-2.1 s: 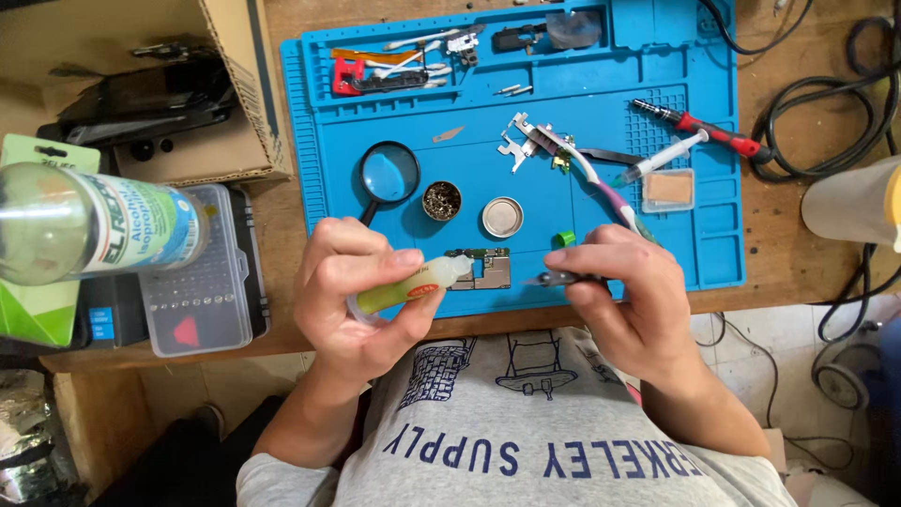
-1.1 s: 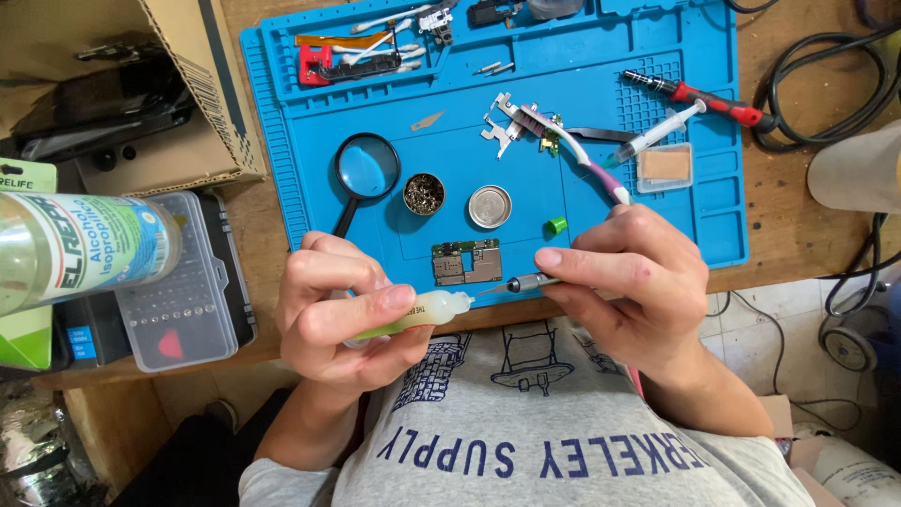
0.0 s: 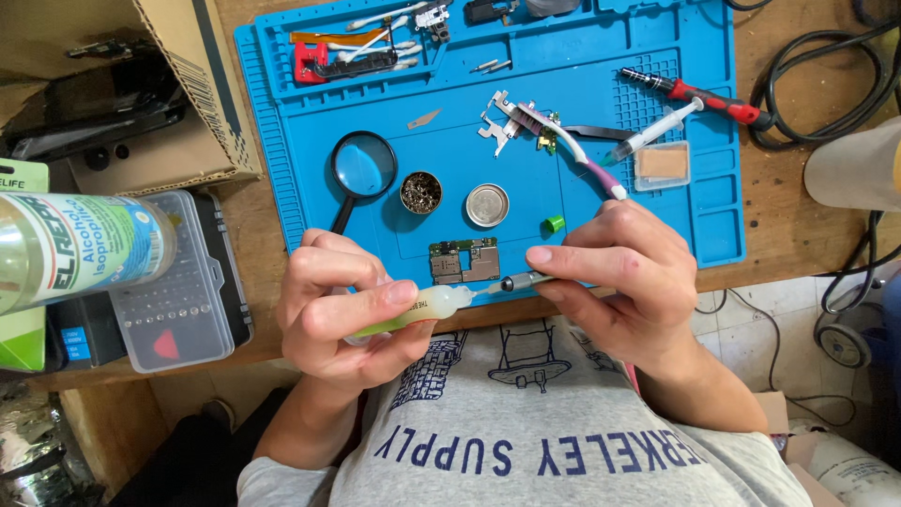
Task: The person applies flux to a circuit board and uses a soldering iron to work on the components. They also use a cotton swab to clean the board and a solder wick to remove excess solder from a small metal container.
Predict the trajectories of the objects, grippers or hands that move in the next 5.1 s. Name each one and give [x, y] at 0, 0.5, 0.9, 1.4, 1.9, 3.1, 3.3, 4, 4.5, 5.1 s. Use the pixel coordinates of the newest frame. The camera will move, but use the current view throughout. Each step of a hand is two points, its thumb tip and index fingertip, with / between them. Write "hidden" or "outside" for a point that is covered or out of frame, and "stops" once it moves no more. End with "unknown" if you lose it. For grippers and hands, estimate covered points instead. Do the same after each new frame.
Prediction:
flux syringe with green label: [411, 310] [386, 258] [371, 253] [383, 249] [390, 254] stops
metal precision knife: [558, 279] [582, 256] [586, 243] [576, 258] [571, 258] [605, 249] [594, 252] [580, 254] stops
green circuit board with metal shields: [463, 261] [463, 261] [463, 261] [463, 261] [463, 261] [478, 268] [479, 273] [484, 280] [488, 289] [490, 291]
left hand: [429, 330]/[402, 295] [402, 271]/[394, 226] [390, 251]/[368, 240] [402, 253]/[376, 236] [390, 296]/[338, 329] [476, 283]/[467, 266] [477, 284]/[467, 268] [476, 280]/[473, 262] [480, 287]/[476, 266] [479, 291]/[482, 269]
right hand: [545, 286]/[540, 255] [576, 262]/[566, 237] [586, 251]/[576, 229] [574, 256]/[570, 255] [562, 262]/[564, 252] [605, 254]/[612, 236] [597, 253]/[595, 241] [580, 259]/[587, 246] [575, 259]/[581, 246] [570, 258]/[574, 244]

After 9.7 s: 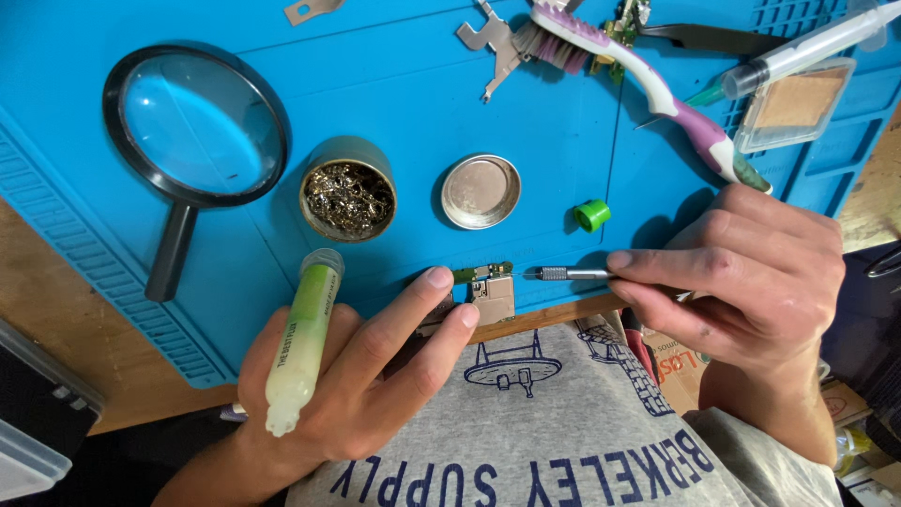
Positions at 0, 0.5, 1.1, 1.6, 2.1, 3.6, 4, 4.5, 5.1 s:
metal precision knife: [631, 273] [631, 273] [636, 277] [644, 281] [699, 288] [662, 227] [571, 175] [523, 175] [563, 161]
green circuit board with metal shields: [470, 293] [469, 293] [469, 294] [469, 294] [454, 312] [474, 368] [468, 377] [464, 387] [430, 454]
left hand: [447, 335]/[479, 317] [456, 335]/[477, 314] [459, 334]/[477, 316] [456, 336]/[478, 317] [437, 338]/[458, 322] [446, 367]/[475, 372] [450, 384]/[472, 377] [443, 394]/[469, 386] outside/[459, 498]
right hand: [610, 286]/[613, 255] [613, 286]/[614, 252] [617, 293]/[623, 259] [627, 296]/[638, 267] [696, 308]/[697, 274] [685, 304]/[691, 249] [572, 262]/[611, 207] [495, 249]/[579, 212] [587, 334]/[637, 296]

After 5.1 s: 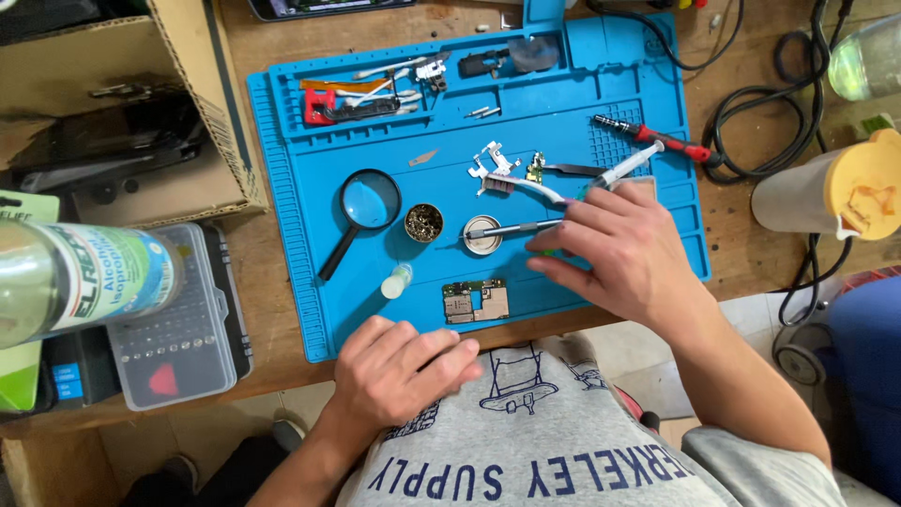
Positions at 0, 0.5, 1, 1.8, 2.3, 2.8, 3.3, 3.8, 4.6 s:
metal precision knife: [524, 228] [498, 251] stops
green circuit board with metal shields: [474, 300] [474, 300] [474, 300] [474, 300] [474, 300] [431, 290] stops
white cotton swab: hidden hidden hidden [421, 188] [521, 303] [478, 302] stops
left hand: [486, 370]/[472, 343] [467, 398]/[436, 376] [473, 397]/[438, 384] [451, 379]/[421, 376] [448, 344]/[447, 325] [439, 327]/[454, 312] [434, 326]/[453, 313] stops
right hand: [524, 259]/[543, 245] [409, 103]/[428, 101] [389, 99]/[402, 85] [423, 200]/[406, 192] [523, 300]/[520, 297] [483, 297]/[489, 299] [485, 287]/[488, 295] [475, 289]/[484, 297] [474, 298]/[485, 297]

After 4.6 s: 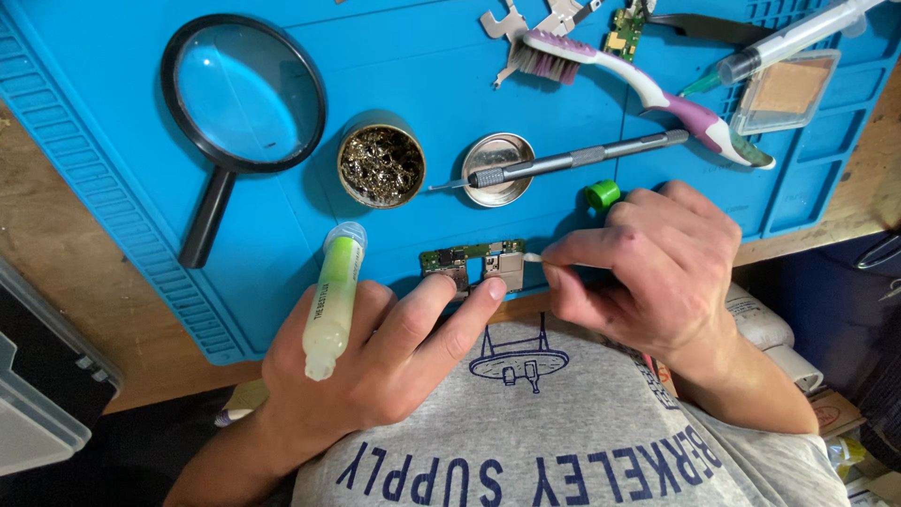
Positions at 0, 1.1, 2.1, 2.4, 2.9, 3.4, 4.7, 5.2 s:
white cotton swab: [536, 258] [522, 253] [540, 255] [539, 251] [540, 249] [528, 249] [539, 235] [627, 225]
right hand: [543, 261]/[555, 250] [528, 255]/[544, 246] [548, 251]/[559, 248] [545, 245]/[557, 247] [553, 236]/[563, 239] [544, 235]/[551, 241] [568, 216]/[572, 237] [664, 241]/[662, 215]

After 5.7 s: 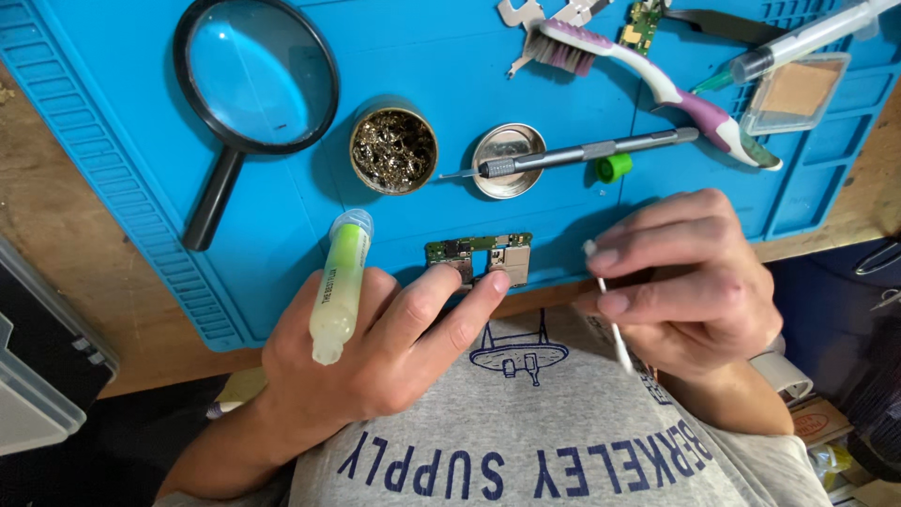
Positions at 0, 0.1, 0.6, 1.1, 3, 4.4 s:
green circuit board with metal shields: [479, 261] [478, 260] [476, 260] [476, 260] [497, 262] [497, 262]
white cotton swab: [608, 306] [602, 295] [573, 286] [570, 276] [654, 191] [654, 191]
left hand: [472, 288]/[502, 276] [468, 287]/[500, 272] [463, 287]/[497, 272] [470, 288]/[494, 275] [393, 326]/[394, 307] [552, 383]/[513, 362]
right hand: [587, 301]/[619, 302] [581, 293]/[605, 295] [550, 280]/[574, 287] [544, 252]/[574, 279] [683, 174]/[694, 184] outside

